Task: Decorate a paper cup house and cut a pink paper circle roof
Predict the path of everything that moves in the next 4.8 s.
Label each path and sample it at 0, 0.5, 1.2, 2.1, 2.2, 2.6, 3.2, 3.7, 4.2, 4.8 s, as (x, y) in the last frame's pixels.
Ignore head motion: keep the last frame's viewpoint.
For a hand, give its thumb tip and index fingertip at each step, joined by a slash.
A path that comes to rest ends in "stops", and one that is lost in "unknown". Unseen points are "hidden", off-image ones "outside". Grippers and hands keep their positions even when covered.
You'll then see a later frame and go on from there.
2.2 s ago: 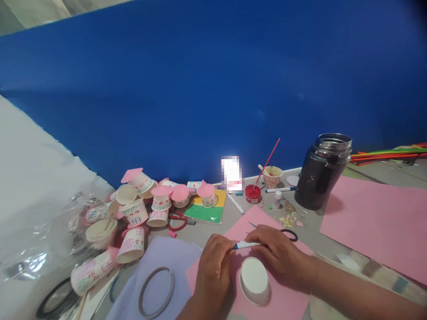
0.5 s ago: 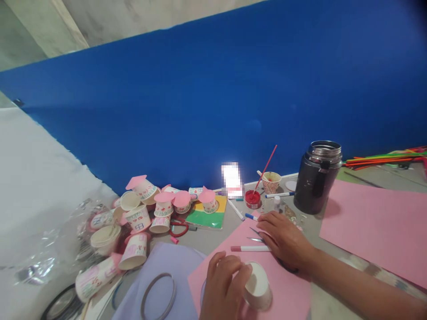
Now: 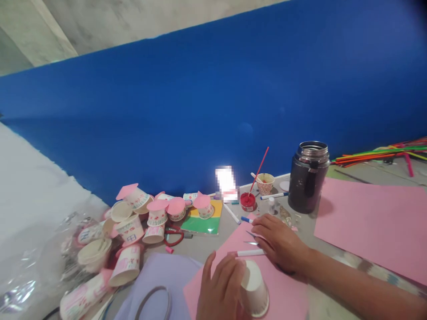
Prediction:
white paper cup with green zigzag: (254, 288) (246, 262) (244, 255) (218, 238) (218, 239) (214, 237) (213, 241) (228, 256) (232, 250) (232, 260)
white marker with pink end: (250, 253) (250, 253) (250, 253) (250, 253) (250, 253) (250, 253) (248, 238) (256, 220) (259, 217) (254, 242)
pink marker cap: (233, 254) (233, 254) (233, 254) (233, 254) (233, 254) (233, 254) (235, 237) (235, 221) (235, 214) (228, 237)
left hand: (257, 305)/(245, 264) (235, 280)/(232, 244) (246, 289)/(222, 233) (222, 251)/(204, 231) (223, 251)/(206, 229) (222, 250)/(202, 231) (215, 248)/(203, 234) (227, 267)/(210, 241) (223, 260)/(221, 236) (223, 258)/(218, 231)
right hand: (257, 235)/(252, 236) (259, 235)/(249, 225) (255, 274)/(240, 232) (268, 222)/(263, 224) (266, 227)/(261, 228) (263, 233)/(263, 236) (258, 238)/(259, 239) (260, 228)/(261, 230) (262, 222)/(260, 222) (260, 236)/(260, 238)

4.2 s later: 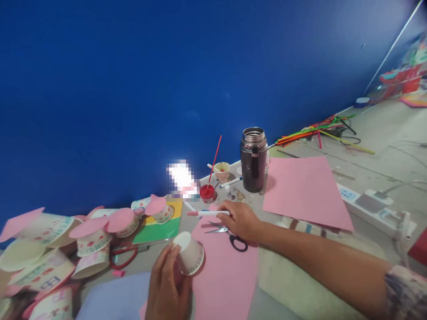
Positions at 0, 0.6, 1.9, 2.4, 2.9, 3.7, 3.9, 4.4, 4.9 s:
white paper cup with green zigzag: (189, 253) (189, 265) (189, 265) (189, 265) (191, 263) (184, 250) (181, 249) (172, 249) (175, 255)
white marker with pink end: (211, 213) (194, 254) (212, 261) (225, 238) (222, 251) (219, 240) (213, 240) (172, 250) (172, 256)
pink marker cap: (193, 213) (186, 240) hidden hidden (147, 261) stops
left hand: (181, 267)/(174, 245) (172, 272)/(163, 244) unknown
right hand: (219, 215)/(218, 215) (213, 232)/(215, 232) (225, 259)/(226, 269) (230, 223)/(230, 234) (222, 247)/(221, 251) (216, 236)/(218, 240) (211, 238)/(213, 236) (188, 225)/(179, 232) (199, 224)/(209, 229)

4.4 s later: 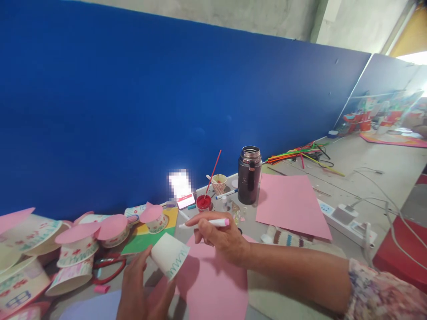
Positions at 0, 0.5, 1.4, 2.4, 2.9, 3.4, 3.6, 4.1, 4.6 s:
white paper cup with green zigzag: (170, 256) (175, 262) (171, 272) (175, 269) (177, 268) (177, 268) (176, 268) (177, 268) (174, 265)
white marker with pink end: (206, 224) (213, 230) (215, 257) (215, 248) (214, 252) (215, 251) (216, 248) (214, 248) (216, 237)
left hand: (165, 271)/(151, 247) (175, 282)/(163, 249) (175, 296)/(163, 255) (176, 295)/(163, 254) (178, 297)/(165, 254) (179, 295)/(166, 254) (179, 295)/(165, 253) (180, 294)/(165, 253) (179, 287)/(164, 249)
right hand: (199, 222)/(186, 232) (203, 226)/(210, 233) (200, 268)/(199, 272) (201, 256)/(203, 263) (200, 262)/(200, 271) (200, 259)/(202, 269) (201, 256)/(204, 263) (201, 256)/(205, 264) (202, 242)/(207, 250)

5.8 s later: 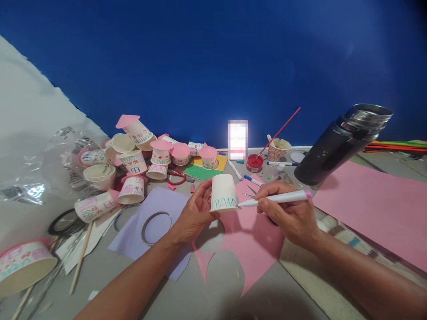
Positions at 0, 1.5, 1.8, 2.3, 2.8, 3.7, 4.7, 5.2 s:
white paper cup with green zigzag: (224, 193) (224, 201) (224, 201) (225, 203) (226, 205) (223, 209) (224, 211) (224, 214)
white marker with pink end: (276, 199) (272, 208) (269, 209) (272, 208) (266, 215) (264, 214) (259, 220) (257, 219)
left hand: (224, 213)/(216, 178) (224, 219)/(218, 185) (226, 220)/(219, 186) (226, 222)/(221, 187) (227, 224)/(222, 190) (228, 225)/(225, 192) (231, 227)/(226, 193) (231, 228)/(228, 195)
right hand: (256, 201)/(256, 205) (252, 207)/(251, 213) (250, 208)/(249, 215) (252, 207)/(252, 215) (248, 213)/(248, 224) (246, 214)/(247, 224) (243, 220)/(243, 230) (241, 219)/(242, 230)

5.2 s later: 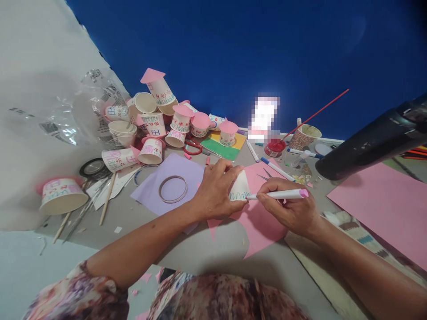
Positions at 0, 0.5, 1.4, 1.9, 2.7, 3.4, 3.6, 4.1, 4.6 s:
white paper cup with green zigzag: (239, 187) (239, 188) (242, 188) (244, 185) (241, 165) (242, 169) (242, 170) (242, 171) (242, 173)
white marker with pink end: (278, 195) (277, 195) (267, 179) (262, 177) (305, 172) (294, 181) (293, 181) (291, 184) (288, 189)
left hand: (244, 201)/(245, 170) (246, 203)/(244, 171) (256, 220)/(244, 167) (247, 208)/(240, 159) (236, 181)/(233, 151) (233, 184)/(237, 153) (233, 184)/(237, 153) (236, 186)/(240, 155) (234, 187)/(241, 159)
right hand: (261, 192)/(260, 202) (260, 192)/(259, 202) (249, 208)/(253, 168) (251, 204)/(252, 164) (284, 171)/(279, 175) (275, 180)/(270, 184) (276, 180)/(271, 187) (272, 183)/(266, 185) (268, 186)/(264, 188)

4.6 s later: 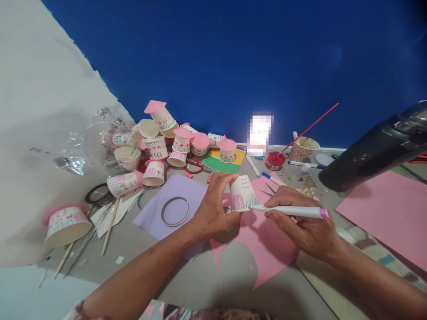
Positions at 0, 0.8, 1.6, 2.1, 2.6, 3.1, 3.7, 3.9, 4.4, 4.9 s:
white marker with pink end: (291, 211) (301, 199) (278, 185) (288, 185) (316, 200) (304, 207) (300, 205) (299, 206) (304, 204) (305, 202)
left hand: (237, 207)/(241, 178) (236, 207)/(240, 179) (253, 221)/(243, 171) (243, 210)/(241, 170) (245, 205)/(236, 170) (242, 210)/(240, 174) (243, 210)/(240, 174) (243, 210)/(241, 175) (243, 211)/(240, 175) (247, 210)/(239, 174)
right hand: (270, 208)/(266, 210) (280, 197)/(274, 199) (256, 209)/(264, 173) (269, 199)/(271, 170) (292, 197)/(286, 198) (280, 206)/(276, 208) (278, 203)/(274, 209) (278, 203)/(273, 211) (281, 200)/(278, 209) (284, 198)/(280, 207)

